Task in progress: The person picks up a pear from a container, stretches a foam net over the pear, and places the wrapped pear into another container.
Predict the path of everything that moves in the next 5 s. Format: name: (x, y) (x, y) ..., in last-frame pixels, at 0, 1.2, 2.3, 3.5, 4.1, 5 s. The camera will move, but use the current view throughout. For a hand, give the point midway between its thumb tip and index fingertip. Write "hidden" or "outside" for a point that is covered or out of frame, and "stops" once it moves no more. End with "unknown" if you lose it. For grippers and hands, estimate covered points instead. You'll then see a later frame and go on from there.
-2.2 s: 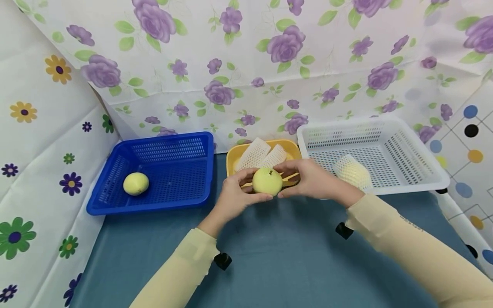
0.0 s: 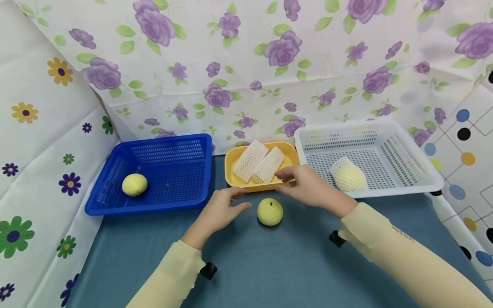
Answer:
white foam net sleeve: (269, 165) (268, 161) (269, 162) (277, 169) (282, 152) (269, 158)
left hand: (248, 197) (228, 181) (227, 179) (243, 165) (266, 169) (252, 162)
right hand: (271, 183) (259, 176) (270, 157) (281, 161) (288, 149) (275, 160)

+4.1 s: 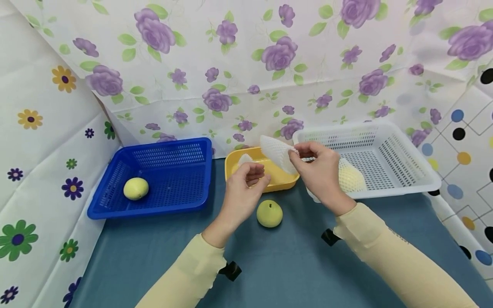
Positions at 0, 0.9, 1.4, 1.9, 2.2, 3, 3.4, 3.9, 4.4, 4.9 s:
white foam net sleeve: (279, 153) (266, 160) (265, 161) (267, 157) (267, 158) (270, 161) (271, 169) (266, 170) (270, 175) (274, 180)
left hand: (264, 170) (251, 164) (248, 162) (252, 164) (250, 164) (253, 170) (254, 174) (255, 174) (251, 175) (262, 179)
right hand: (286, 151) (273, 162) (280, 159) (281, 157) (278, 160) (286, 158) (283, 164) (276, 162) (278, 162) (272, 164)

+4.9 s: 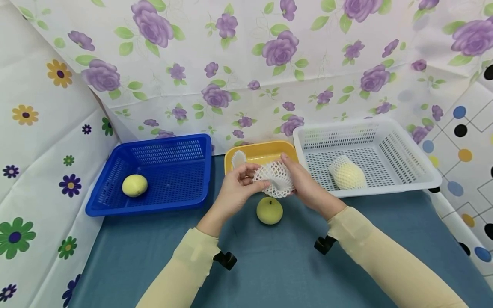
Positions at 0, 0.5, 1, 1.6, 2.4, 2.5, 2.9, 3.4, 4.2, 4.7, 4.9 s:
yellow-green pear: (270, 210) (270, 210) (270, 210) (270, 210) (270, 210) (270, 210) (269, 210) (273, 212) (282, 224) stops
white foam net sleeve: (274, 178) (265, 167) (265, 167) (263, 167) (257, 165) (257, 165) (255, 166) stops
left hand: (262, 176) (253, 166) (253, 168) (248, 168) (241, 166) (241, 167) stops
right hand: (272, 161) (274, 163) (274, 165) (276, 173) (267, 206) (266, 206) (265, 207) (267, 209) (277, 222) (274, 220) (273, 219)

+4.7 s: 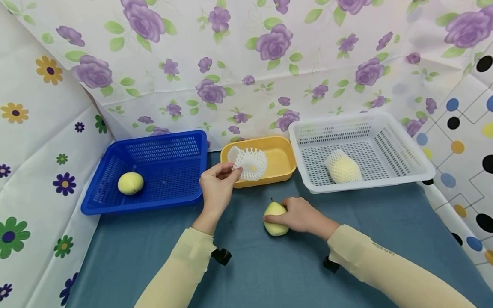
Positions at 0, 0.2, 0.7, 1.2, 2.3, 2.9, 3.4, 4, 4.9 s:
yellow-green pear: (277, 219) (276, 219) (273, 222) (270, 222) (270, 224) (270, 224) (270, 224) (273, 229) (269, 225)
white foam net sleeve: (252, 164) (251, 164) (251, 165) (251, 166) (259, 184) (258, 187) (259, 195) (261, 205) (263, 200)
left hand: (236, 166) (235, 166) (236, 166) (235, 168) (248, 188) (248, 192) (249, 200) (258, 217) (264, 221)
right hand: (270, 215) (269, 214) (267, 213) (263, 216) (261, 186) (267, 190) (264, 199) (267, 206) (269, 211)

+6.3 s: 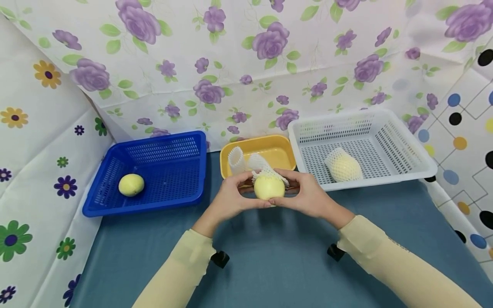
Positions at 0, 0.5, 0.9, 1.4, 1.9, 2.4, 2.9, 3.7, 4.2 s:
yellow-green pear: (270, 187) (269, 181) (268, 176) (266, 171) (267, 168) (267, 164) (268, 161) (266, 157) (267, 156)
white foam net sleeve: (263, 168) (264, 163) (264, 161) (263, 158) (266, 156) stops
left hand: (263, 186) (260, 179) (259, 176) (257, 171) (257, 170) (256, 167) (256, 166) (252, 165) (257, 162)
right hand: (268, 183) (271, 177) (271, 174) (270, 171) (271, 169) (273, 165) (273, 165) (271, 161) (275, 161)

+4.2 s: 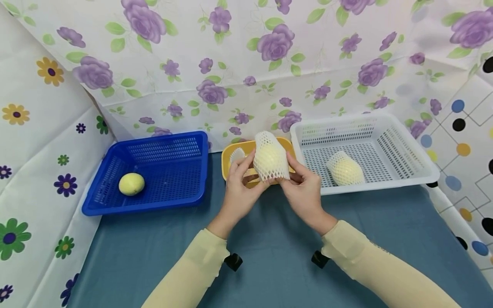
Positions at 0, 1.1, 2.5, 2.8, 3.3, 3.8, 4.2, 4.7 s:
yellow-green pear: (270, 158) (272, 156) (261, 158) (264, 164) (265, 164) (265, 165) (266, 168) (264, 170)
white foam net sleeve: (270, 157) (272, 158) (261, 163) (262, 169) (263, 170) (264, 170) (264, 173) (263, 174)
left hand: (260, 164) (257, 170) (248, 157) (248, 158) (248, 158) (249, 159) (252, 158) (248, 157)
right hand: (278, 164) (279, 161) (267, 160) (265, 162) (267, 160) (262, 164) stops

